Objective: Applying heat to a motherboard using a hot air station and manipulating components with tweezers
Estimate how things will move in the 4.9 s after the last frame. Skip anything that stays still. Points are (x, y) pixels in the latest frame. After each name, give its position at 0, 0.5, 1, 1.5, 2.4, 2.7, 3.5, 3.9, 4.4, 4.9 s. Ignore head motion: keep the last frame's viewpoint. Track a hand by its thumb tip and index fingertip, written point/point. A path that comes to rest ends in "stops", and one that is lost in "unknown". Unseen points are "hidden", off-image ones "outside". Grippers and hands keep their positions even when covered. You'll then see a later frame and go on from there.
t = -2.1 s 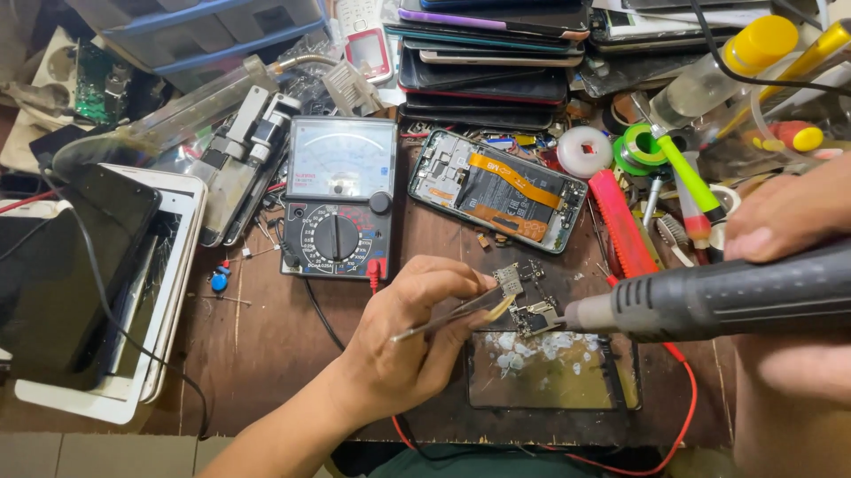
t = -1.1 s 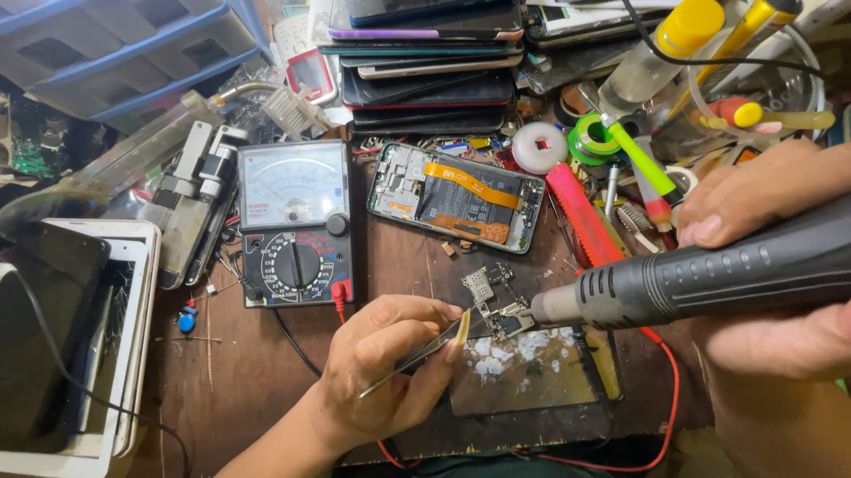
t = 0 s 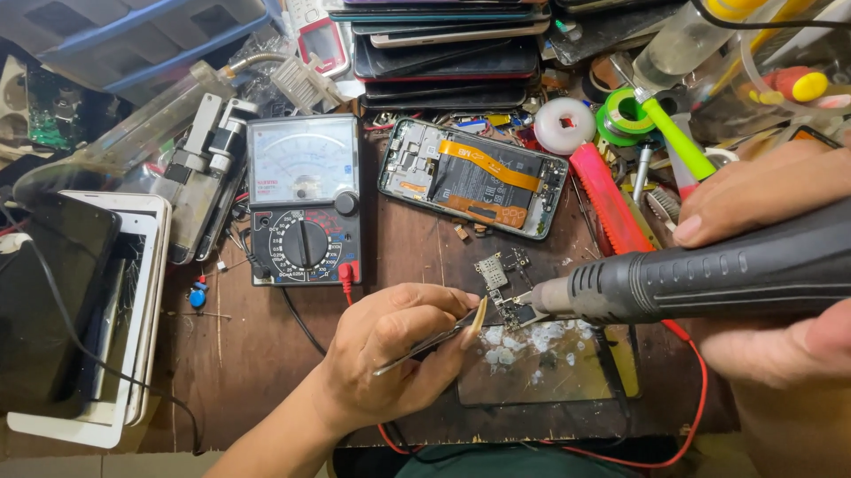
black hot air gun: (698, 279) (678, 290) (684, 288) (683, 287) (711, 265) (694, 277) (683, 279) (682, 278) (678, 283) (685, 276)
metal tweezers: (431, 343) (442, 361) (400, 334) (422, 337) (409, 327) (432, 338) (432, 344) (431, 345) (437, 315) (428, 297)
left hand: (473, 335)/(445, 323) (469, 351)/(446, 349) (425, 331)/(413, 323) (453, 331)/(451, 322) (457, 315)/(445, 306) (459, 337)/(448, 333) (454, 338)/(447, 334) (452, 336)/(449, 334) (445, 337)/(437, 330) (422, 308)/(412, 321)
right hand: outside/(714, 225) (847, 344)/(704, 239) (846, 349)/(700, 231) (840, 328)/(696, 232) (843, 285)/(674, 233) (828, 310)/(672, 239) (815, 309)/(677, 243) (817, 303)/(683, 232) (821, 318)/(697, 222) (820, 303)/(686, 239)

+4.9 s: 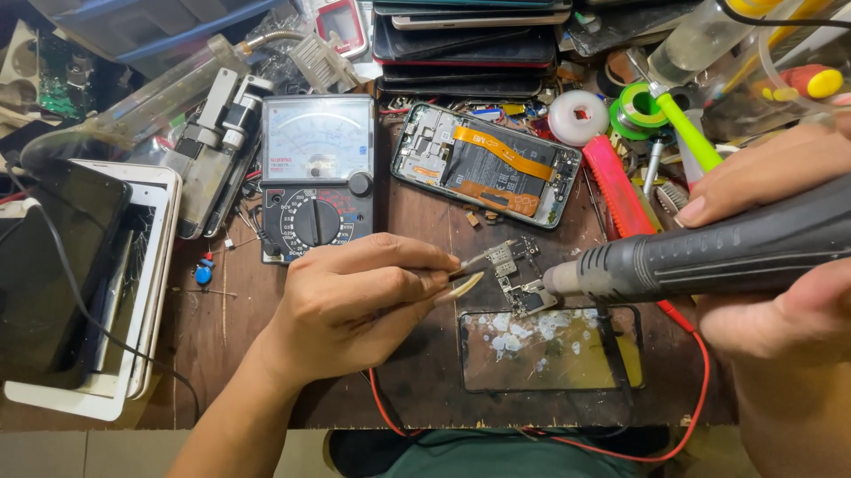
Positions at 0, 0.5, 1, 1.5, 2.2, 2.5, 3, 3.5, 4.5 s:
metal tweezers: (445, 276) (454, 275) (456, 268) (446, 258) (445, 267) (447, 264) (447, 264) (447, 257) (454, 272)
left hand: (439, 286)/(428, 300) (447, 290)/(429, 304) (443, 285)/(437, 288) (410, 249)/(424, 266) (455, 276)/(472, 268) (444, 273)/(464, 262) (434, 275)/(457, 267) (432, 269)/(458, 258) (468, 281)/(473, 277)
right hand: (848, 279)/(703, 226) outside/(721, 215) outside/(720, 219) outside/(720, 216) outside/(722, 215) outside/(721, 220) outside/(723, 217) outside/(711, 215) (844, 291)/(709, 216)

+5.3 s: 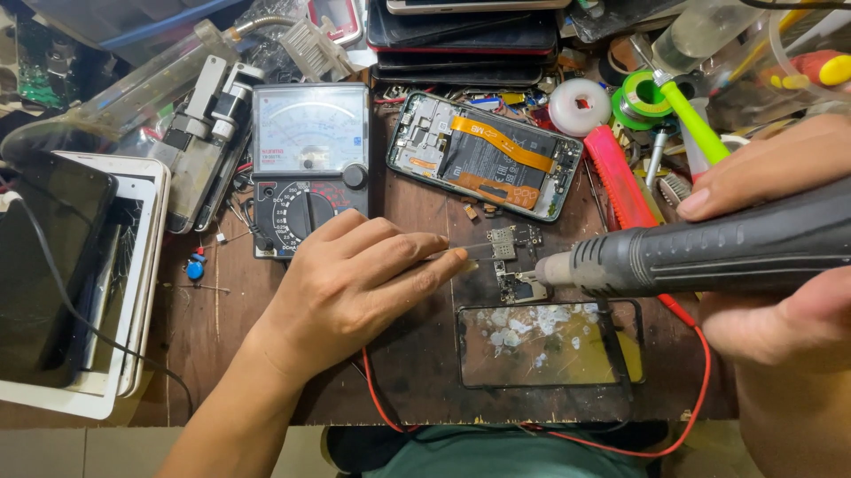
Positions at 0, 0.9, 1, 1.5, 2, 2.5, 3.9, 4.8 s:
black hot air gun: (701, 255) (692, 260) (692, 260) (680, 254) (684, 249) (686, 250) (701, 244) (690, 278)
metal tweezers: (445, 252) (442, 258) (443, 259) (449, 267) (451, 264) (452, 265) (454, 265) (459, 272)
left hand: (446, 262)/(461, 253) (399, 261)/(432, 255) (398, 268)/(430, 259) (408, 270)/(443, 261) (414, 268)/(445, 259) (415, 270)/(446, 260) (415, 273)/(446, 260) (440, 283)/(454, 268)
right hand: outside/(701, 212) (822, 319)/(658, 224) (806, 311)/(663, 217) (809, 296)/(661, 212) (842, 264)/(682, 218) (810, 299)/(682, 241) outside/(700, 206) (805, 326)/(655, 251)

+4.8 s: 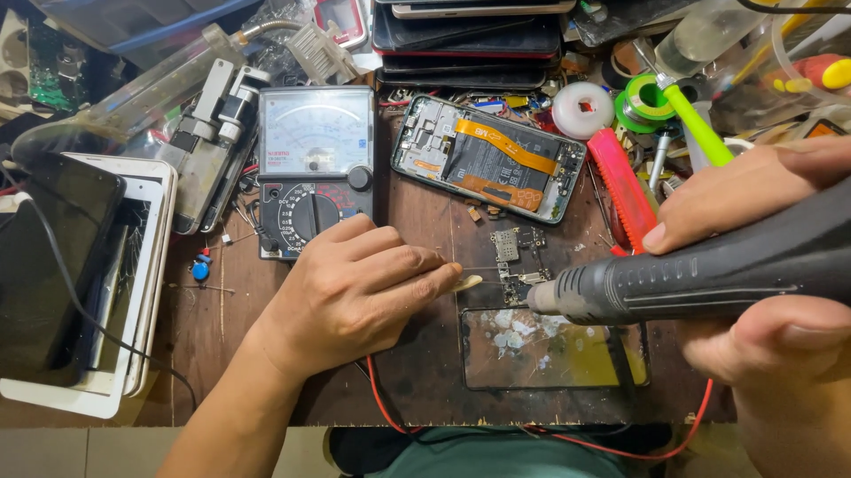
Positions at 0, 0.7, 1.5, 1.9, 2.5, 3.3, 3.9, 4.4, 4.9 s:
metal tweezers: (465, 272) (480, 279) (481, 280) (480, 280) (480, 279) (479, 285) (480, 282) (478, 284) (463, 279)
left hand: (447, 283)/(461, 269) (460, 294)/(476, 280) (461, 295)/(474, 284) (462, 293)/(473, 283) (463, 292)/(471, 282) (455, 294)/(472, 285) (457, 295)/(474, 283) (451, 289)/(473, 280) (450, 292)/(481, 287)
right hand: (815, 325)/(662, 252) (846, 327)/(675, 240) (818, 336)/(684, 225) (729, 304)/(805, 298) outside/(692, 238) (850, 301)/(704, 234) stops

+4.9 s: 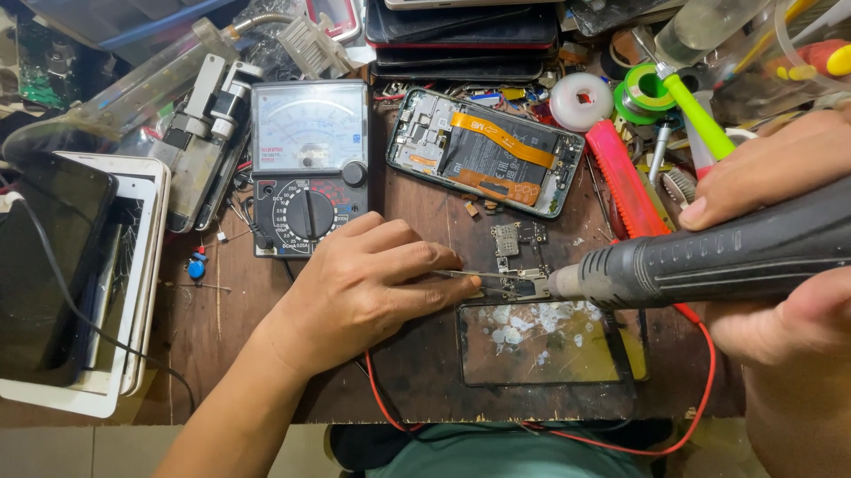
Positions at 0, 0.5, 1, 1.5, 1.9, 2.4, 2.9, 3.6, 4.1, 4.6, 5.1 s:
metal tweezers: (459, 275) (462, 275) (467, 275) (467, 274) (450, 256) (444, 251) (452, 247) (466, 265) stops
left hand: (446, 288)/(478, 283) (452, 289)/(477, 279) (457, 282)/(471, 280) (457, 287)/(470, 279) (454, 268)/(459, 258) (391, 251)/(447, 248) (435, 259)/(437, 252) (444, 274)/(452, 264) (450, 276)/(449, 271) stops
right hand: (848, 299)/(702, 225) outside/(701, 225) (850, 301)/(699, 229) (847, 285)/(703, 211) outside/(705, 215) outside/(702, 210) outside/(705, 219) outside/(697, 229) outside/(703, 221) outside/(708, 215) outside/(704, 213)

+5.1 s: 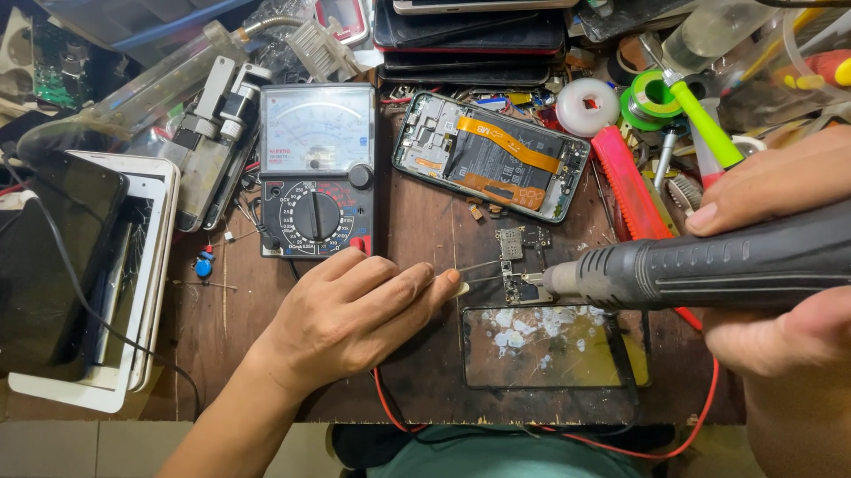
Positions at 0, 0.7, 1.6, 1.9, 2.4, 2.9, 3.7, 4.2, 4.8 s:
black hot air gun: (705, 270) (666, 260) (666, 258) (666, 259) (676, 259) (701, 262) (737, 250) (738, 256) (729, 264)
metal tweezers: (467, 274) (461, 273) (463, 272) (463, 273) (466, 274) (482, 279) (493, 280) (498, 285) (495, 287)
left hand: (450, 280)/(450, 277) (442, 284)/(450, 274) (435, 280)/(454, 269) (435, 280)/(454, 269) (438, 281)/(454, 271) (469, 289)/(478, 277) (472, 292)/(487, 279) (476, 293)/(489, 287) (476, 291)/(483, 289)
right hand: outside/(707, 223) (810, 310)/(684, 214) (813, 305)/(712, 214) (815, 300)/(713, 211) (824, 301)/(723, 210) outside/(736, 213) outside/(715, 233) outside/(697, 206) outside/(684, 228)

